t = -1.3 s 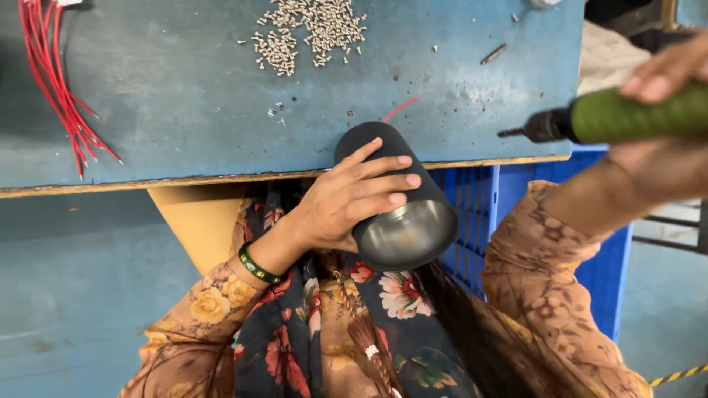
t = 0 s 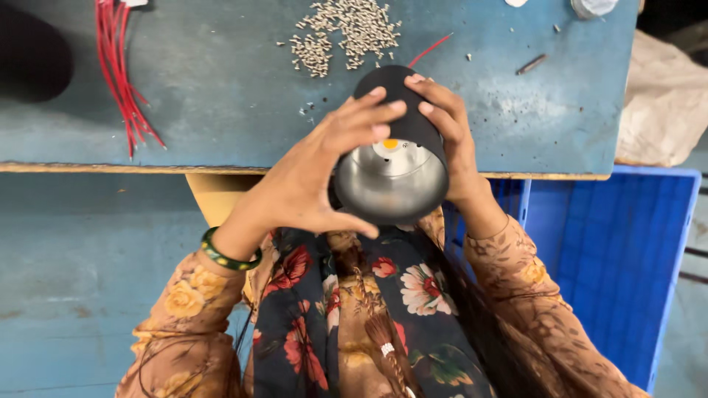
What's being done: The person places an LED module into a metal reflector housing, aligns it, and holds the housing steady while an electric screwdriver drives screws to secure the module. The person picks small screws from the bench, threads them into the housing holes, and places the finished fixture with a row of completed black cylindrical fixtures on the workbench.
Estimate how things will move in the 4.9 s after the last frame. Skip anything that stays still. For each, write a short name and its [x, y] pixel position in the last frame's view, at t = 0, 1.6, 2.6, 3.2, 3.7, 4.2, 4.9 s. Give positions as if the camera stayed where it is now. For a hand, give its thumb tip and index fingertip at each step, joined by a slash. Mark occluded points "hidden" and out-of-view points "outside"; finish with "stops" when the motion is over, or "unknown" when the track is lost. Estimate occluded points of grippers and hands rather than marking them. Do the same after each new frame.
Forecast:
black cylindrical lamp housing: [392, 146] [383, 113] [387, 153] [375, 144] [375, 144] [381, 144] [385, 144]
right hand: [389, 148]/[421, 105] [385, 153]/[399, 57] [391, 165]/[407, 99] [380, 178]/[406, 85] outside outside [580, 389]/outside

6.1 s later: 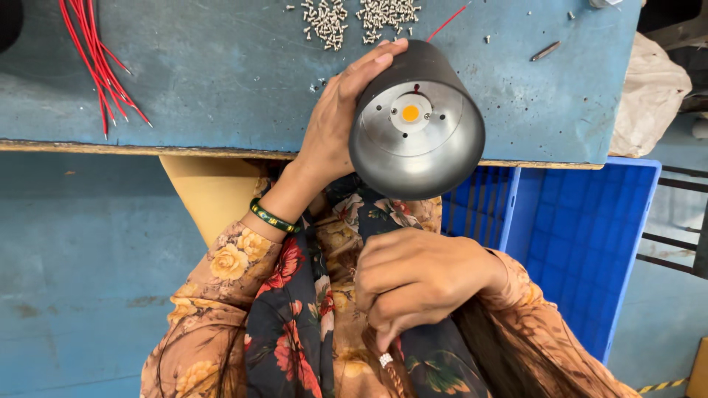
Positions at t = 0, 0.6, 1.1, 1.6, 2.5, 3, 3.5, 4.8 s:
black cylindrical lamp housing: [416, 119] [450, 63] [427, 63] [424, 90] [426, 109] [427, 132] [424, 132] [432, 114]
left hand: [414, 128]/[389, 54] [419, 137]/[400, 20] [406, 135]/[376, 24] [398, 132]/[390, 42] [408, 138]/[401, 53] [414, 127]/[411, 85] [411, 127]/[410, 84] [414, 116]/[409, 49]
right hand: [385, 357]/[385, 328] [361, 329]/[357, 304] [446, 199]/[443, 195] [388, 146]/[436, 82] [390, 125]/[430, 73] [410, 120]/[475, 108] [411, 117]/[471, 105] [463, 99]/[492, 72]

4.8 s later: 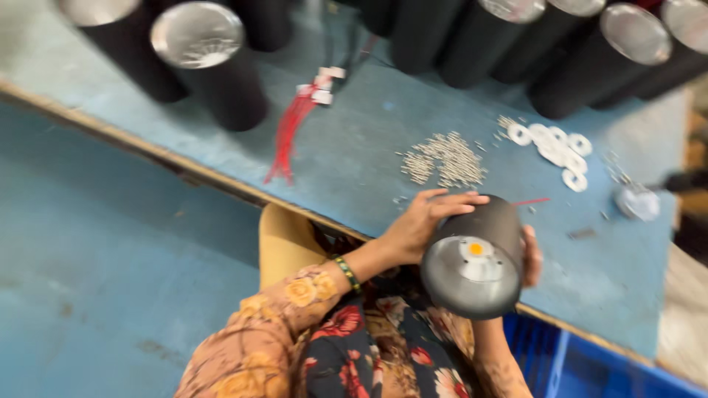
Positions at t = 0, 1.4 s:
black cylindrical lamp housing: [476, 256] [400, 49]
left hand: [461, 251]/[466, 201] [404, 69]/[383, 2]
right hand: [505, 256]/[534, 243] [459, 266]/[517, 247]

